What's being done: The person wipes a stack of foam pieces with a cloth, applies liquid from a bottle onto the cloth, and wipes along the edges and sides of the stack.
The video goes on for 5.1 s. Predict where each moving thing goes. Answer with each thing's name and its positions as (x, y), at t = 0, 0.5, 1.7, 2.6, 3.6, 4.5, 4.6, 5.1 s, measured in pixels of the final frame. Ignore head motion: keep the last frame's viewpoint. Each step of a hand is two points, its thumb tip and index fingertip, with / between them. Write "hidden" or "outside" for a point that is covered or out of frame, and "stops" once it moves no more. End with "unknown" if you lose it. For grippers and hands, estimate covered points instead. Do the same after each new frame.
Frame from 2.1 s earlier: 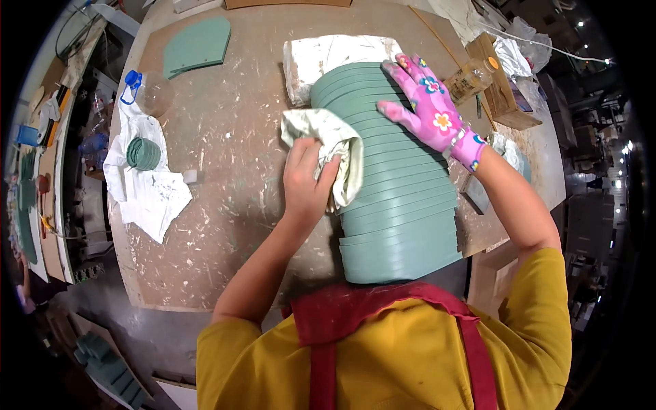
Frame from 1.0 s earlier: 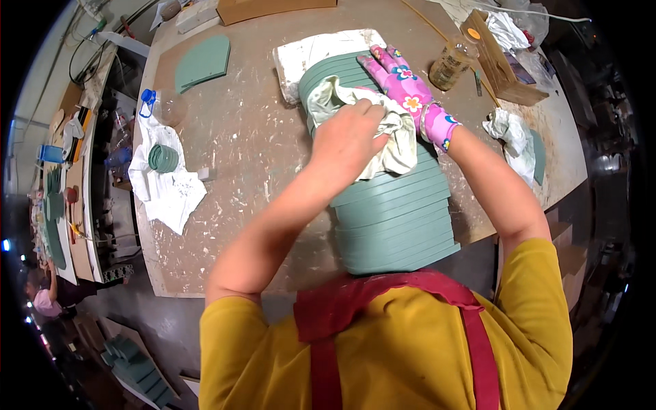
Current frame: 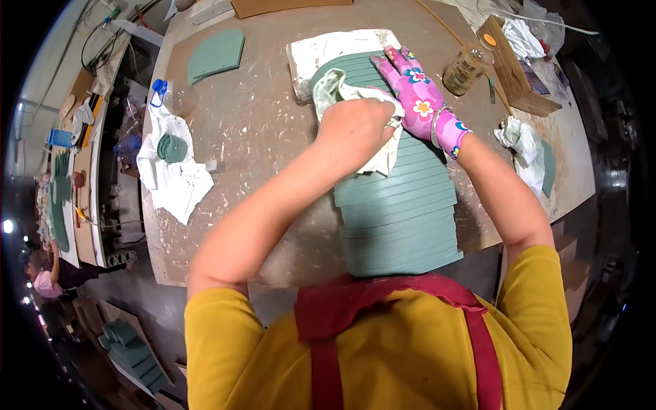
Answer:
crumpled white cloth with green stains: (357, 118) (315, 105) (462, 148) (407, 84) (433, 253) (459, 117) stops
stack of green foam pieces: (390, 172) (392, 167) (390, 156) (383, 168) (387, 155) (383, 158) (387, 157) (389, 154)
left hand: (385, 124)/(378, 109) (325, 95)/(313, 78) (286, 147)/(283, 130) (386, 88)/(369, 52) (372, 258)/(340, 202) (372, 259)/(336, 214) (342, 264)/(324, 206) (324, 95)/(314, 78)
right hand: (374, 91)/(377, 56) (378, 93)/(385, 59) (470, 143)/(469, 136) (409, 85)/(407, 69) (446, 233)/(445, 213) (388, 67)/(389, 44) (397, 68)/(395, 44) (397, 68)/(399, 49)

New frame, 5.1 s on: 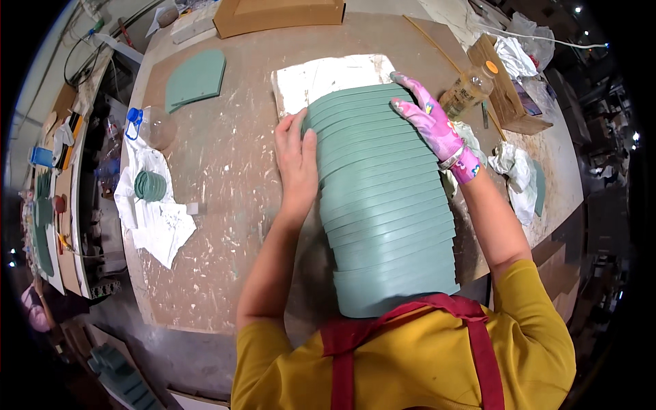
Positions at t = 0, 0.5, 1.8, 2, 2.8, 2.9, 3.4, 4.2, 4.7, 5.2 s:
crumpled white cloth with green stains: (461, 149) (455, 149) (502, 161) (519, 145) (501, 169) (502, 172) (493, 170) (508, 157) (314, 136) (290, 131)
stack of green foam pieces: (383, 195) (384, 199) (388, 212) (392, 211) (392, 211) (392, 211) (392, 211) (392, 211) (384, 204) (379, 195)
clear bottle with orange cap: (467, 91) (467, 91) (467, 91) (467, 91) (458, 104) (461, 108) (457, 119) (442, 76) stops
left hand: (313, 131)/(301, 110) (324, 131)/(307, 106) (418, 103)/(412, 87) (447, 83)/(425, 56) (449, 111)/(479, 105) (455, 111)/(481, 110) (445, 122)/(467, 114) (431, 182)/(416, 126) (451, 167)/(423, 120) (453, 160)/(432, 126)
right hand: (394, 101)/(395, 77) (454, 159)/(468, 142) (521, 160)/(510, 142) (529, 144)/(526, 129) (509, 168)/(503, 151) (510, 173)/(504, 154) (502, 168)/(494, 149) (532, 157)/(518, 143) (335, 164)/(310, 153) (325, 176)/(315, 173)

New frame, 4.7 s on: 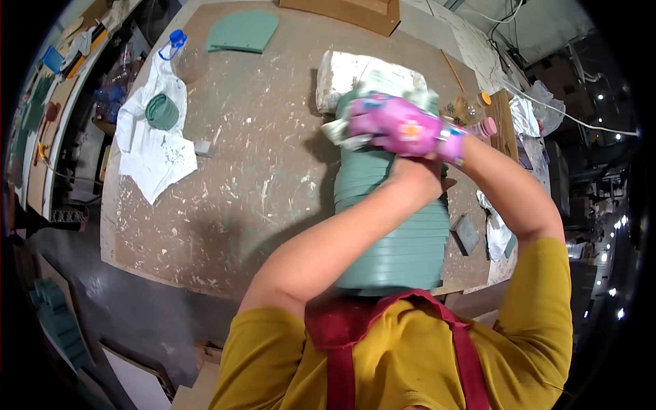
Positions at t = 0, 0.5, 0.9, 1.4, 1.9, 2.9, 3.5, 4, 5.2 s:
crumpled white cloth with green stains: (367, 111) (332, 106) (339, 101) (346, 95) (335, 83) (341, 116) (307, 144) (336, 136) (361, 126)
stack of green foam pieces: (392, 195) (389, 186) (396, 185) (387, 190) (389, 182) (389, 188) (386, 193) (393, 194) (398, 194)
left hand: (453, 182)/(440, 137) (457, 176)/(446, 144) (464, 176)/(458, 137) (458, 151)/(444, 115) (461, 147)/(453, 110) (448, 231)/(442, 178) (447, 220)/(443, 168) (444, 240)/(434, 196) (431, 241)/(429, 196)
right hand: (365, 144)/(345, 129) (341, 158)/(331, 153) (335, 149)/(321, 146) (336, 139)/(327, 132) (324, 127)/(315, 119) (331, 171)/(320, 165) (328, 136)/(316, 127) (340, 183)/(317, 169) (345, 165)/(341, 160)

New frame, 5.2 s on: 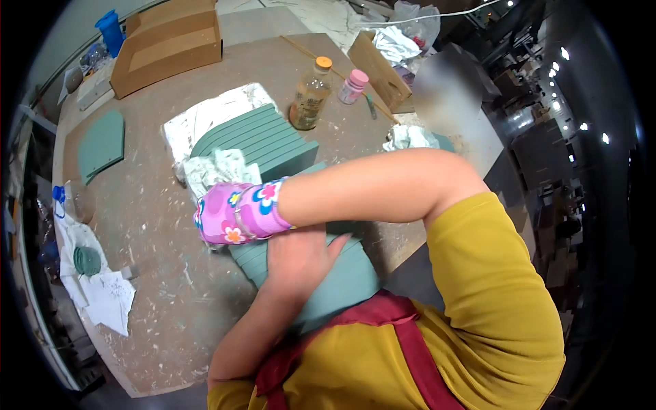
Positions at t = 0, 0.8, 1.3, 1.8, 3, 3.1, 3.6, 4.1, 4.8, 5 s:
crumpled white cloth with green stains: (220, 174) (228, 175) (222, 184) (209, 213) (225, 232) (209, 214) (208, 225) (216, 219) (253, 225) (254, 221)
left hand: (347, 238)/(318, 198) (344, 255)/(312, 207) (326, 308)/(313, 266) (318, 301)/(250, 273) (220, 238)/(213, 236) (205, 217)/(199, 213) (199, 229)/(183, 215) (213, 221)/(205, 203) (243, 216)/(243, 202) (246, 212)/(246, 202)
right hand: (228, 219)/(223, 216) (260, 146)/(244, 136) (244, 223)/(225, 222) (226, 209)/(209, 202) (289, 224)/(281, 167) (288, 223)/(281, 164) (286, 221)/(280, 164) (300, 161)/(304, 148) (309, 173)/(313, 168) (306, 173)/(313, 167)

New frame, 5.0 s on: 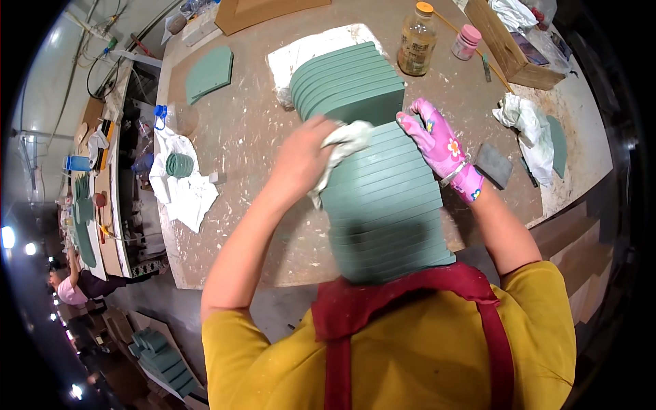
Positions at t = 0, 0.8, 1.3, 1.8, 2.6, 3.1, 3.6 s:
crumpled white cloth with green stains: (340, 150) (308, 177) (333, 153) (324, 149) (481, 122) (496, 112) (496, 112)
stack of green foam pieces: (376, 167) (374, 163) (375, 166) (374, 163) (378, 143) (354, 153) (339, 155)
left hand: (334, 141)/(337, 131) (307, 160)/(305, 153) (336, 136)/(330, 131) (324, 140)/(318, 127) (326, 110)/(309, 69) (302, 87)/(287, 75) (288, 91)/(282, 79)
right hand: (401, 116)/(411, 113) (402, 114)/(411, 115) (400, 115)/(410, 112) (401, 116)/(410, 111) (495, 97)/(493, 73) (397, 98)/(398, 84) (406, 69)/(384, 67)

